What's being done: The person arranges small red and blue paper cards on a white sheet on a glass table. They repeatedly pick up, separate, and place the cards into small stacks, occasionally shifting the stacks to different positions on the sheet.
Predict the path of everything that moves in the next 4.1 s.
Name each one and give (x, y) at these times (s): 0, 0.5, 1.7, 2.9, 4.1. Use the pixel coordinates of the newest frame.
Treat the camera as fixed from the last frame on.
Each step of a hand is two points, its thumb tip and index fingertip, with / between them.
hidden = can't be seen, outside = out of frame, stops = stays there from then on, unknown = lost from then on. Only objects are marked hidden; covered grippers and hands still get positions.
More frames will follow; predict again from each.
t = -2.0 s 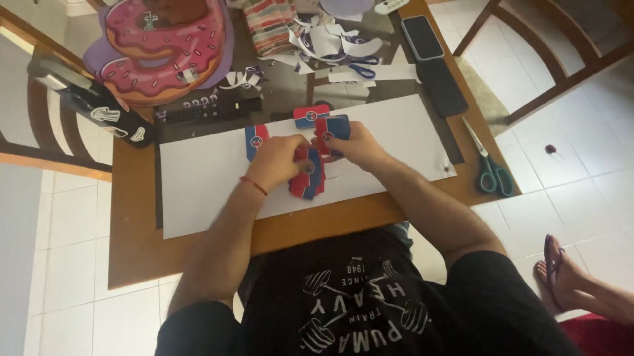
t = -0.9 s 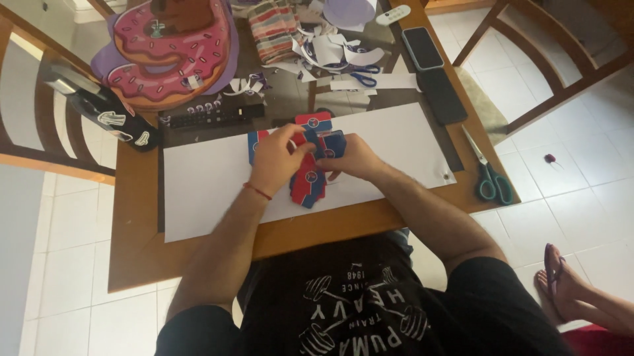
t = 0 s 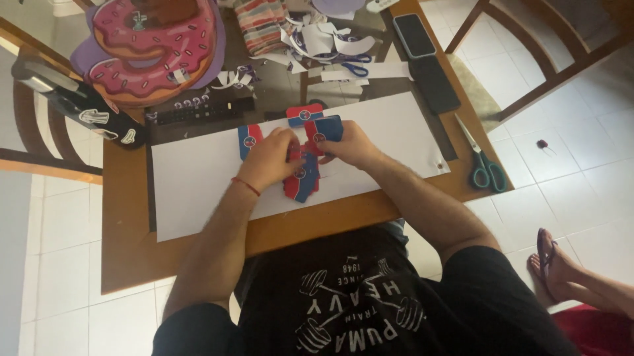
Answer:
left hand: (302, 163)/(297, 147) (310, 145)/(304, 131) (299, 156)/(293, 149) (298, 163)/(296, 159) (272, 115)/(270, 114)
right hand: (313, 145)/(317, 140) (307, 156)/(310, 149) (313, 145)/(315, 141) (315, 144)/(313, 141) (308, 154)/(310, 149)

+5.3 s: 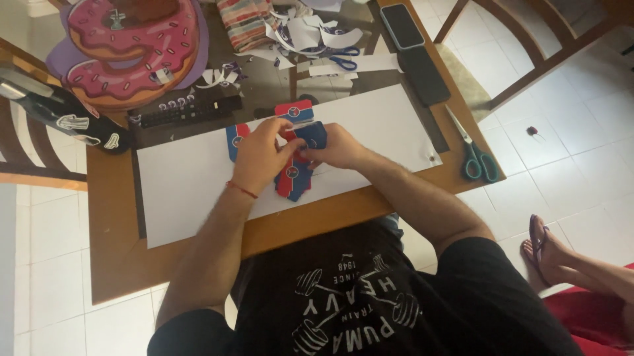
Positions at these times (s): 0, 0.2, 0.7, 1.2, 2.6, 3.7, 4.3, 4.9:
stack of red and blue cards: (311, 136) (310, 137) (314, 127) (313, 126) (314, 124) (310, 136) (315, 122) (312, 134)
red and blue card: hidden (291, 136) (273, 143) (292, 164) hidden hidden hidden hidden
red and blue card: hidden hidden hidden hidden hidden (267, 117) (295, 164) hidden
left hand: (300, 139)/(291, 128) (297, 140)/(291, 129) (279, 134)/(273, 124) (289, 157)/(286, 145) (294, 165)/(292, 153) (260, 113)/(252, 110) (296, 167)/(291, 150) (296, 134)/(288, 128)
right hand: (298, 154)/(299, 147) (297, 155)/(299, 148) (301, 138)/(300, 137) (303, 137)/(302, 136) (301, 139)/(301, 135) (296, 151)/(299, 145) (302, 135)/(302, 132) (298, 150)/(301, 147)

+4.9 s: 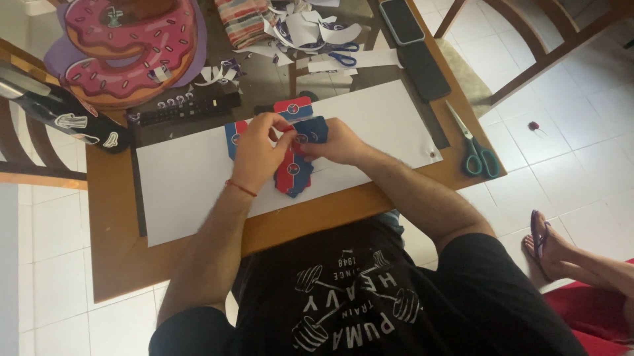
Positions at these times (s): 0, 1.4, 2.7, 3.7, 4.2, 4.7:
stack of red and blue cards: (311, 132) (310, 130) (314, 120) (312, 130) (317, 118) (310, 130)
red and blue card: hidden hidden hidden (267, 115) (296, 160) hidden
left hand: (295, 132)/(287, 125) (287, 121)/(282, 114) (297, 163)/(290, 146) (268, 113)/(255, 111) (293, 164)/(289, 148) (282, 126)/(281, 123)
right hand: (298, 147)/(301, 145) (302, 143)/(301, 139) (301, 129)/(299, 128) (296, 144)/(302, 142) (300, 129)/(301, 129) (300, 145)/(303, 143)

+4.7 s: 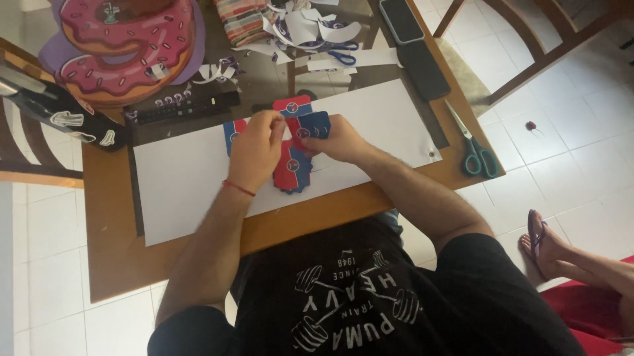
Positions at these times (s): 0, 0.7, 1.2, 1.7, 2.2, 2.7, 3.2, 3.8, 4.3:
red and blue card: hidden (266, 117) (296, 164) hidden hidden hidden hidden hidden hidden
red and blue card: hidden hidden hidden hidden (272, 123) (292, 167) hidden hidden hidden
red and blue card: hidden hidden hidden hidden hidden hidden hidden (279, 126) (295, 161)
left hand: (283, 124)/(281, 120) (247, 105)/(248, 103) (293, 152)/(286, 150) (287, 123)/(285, 121) (267, 114)/(266, 110) (292, 165)/(286, 152) (292, 153)/(284, 144) (272, 119)/(264, 113) (294, 164)/(289, 155)
right hand: (300, 143)/(303, 141) (298, 145)/(304, 144) (309, 125)/(306, 129) (301, 135)/(303, 135) (298, 145)/(299, 144) (305, 130)/(303, 133) (303, 134)/(303, 135) (295, 150)/(296, 146) (306, 126)/(304, 130)

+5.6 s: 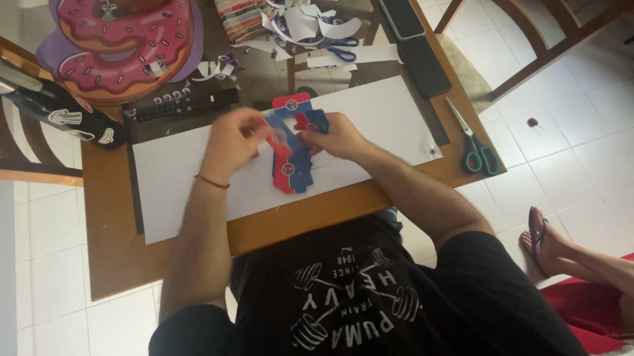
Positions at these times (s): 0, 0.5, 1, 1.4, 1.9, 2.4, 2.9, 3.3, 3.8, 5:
stack of red and blue cards: (311, 123) (310, 122) (309, 134) (311, 129) (315, 117) (306, 135) hidden hidden hidden hidden
pile of red and blue cards: (292, 170) (292, 170) (292, 170) (292, 170) (292, 170) (292, 170) (292, 170) (292, 171) (293, 172) (291, 135)
red and blue card: (277, 133) (293, 166) hidden hidden hidden hidden hidden hidden hidden hidden
red and blue card: hidden hidden hidden (274, 130) (293, 166) hidden hidden hidden hidden hidden
left hand: (277, 131)/(271, 121) (291, 159)/(283, 146) (294, 134)/(289, 128) (271, 121)/(261, 112) (291, 159)/(285, 144) (295, 130)/(295, 127) (288, 149)/(289, 142) (304, 172)/(302, 148) (303, 191)/(301, 139) (307, 146)/(296, 122)
right hand: (299, 132)/(301, 135) (299, 130)/(298, 130) (293, 145)/(295, 145) (298, 141)/(294, 140) (307, 124)/(301, 124) (290, 143)/(295, 146) (303, 115)/(312, 142) (295, 168)/(316, 167) (311, 198)/(318, 160) (311, 143)/(292, 123)

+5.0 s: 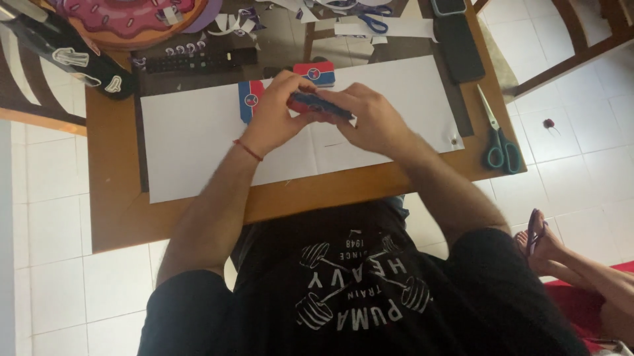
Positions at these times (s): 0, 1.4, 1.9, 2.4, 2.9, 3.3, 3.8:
pile of red and blue cards: (321, 106) (328, 117) (335, 119) stops
left hand: (329, 120)/(321, 92) (309, 133)/(326, 99) (324, 123)/(332, 69) (347, 151)/(331, 71) (354, 148)/(335, 72) (351, 152)/(332, 71) (348, 145)/(331, 75)
right hand: (335, 117)/(318, 92) (335, 137)/(323, 109) (328, 132)/(337, 128) (323, 116)/(334, 113) (328, 109)/(337, 108) (319, 122)/(328, 114) (318, 128)/(322, 110)

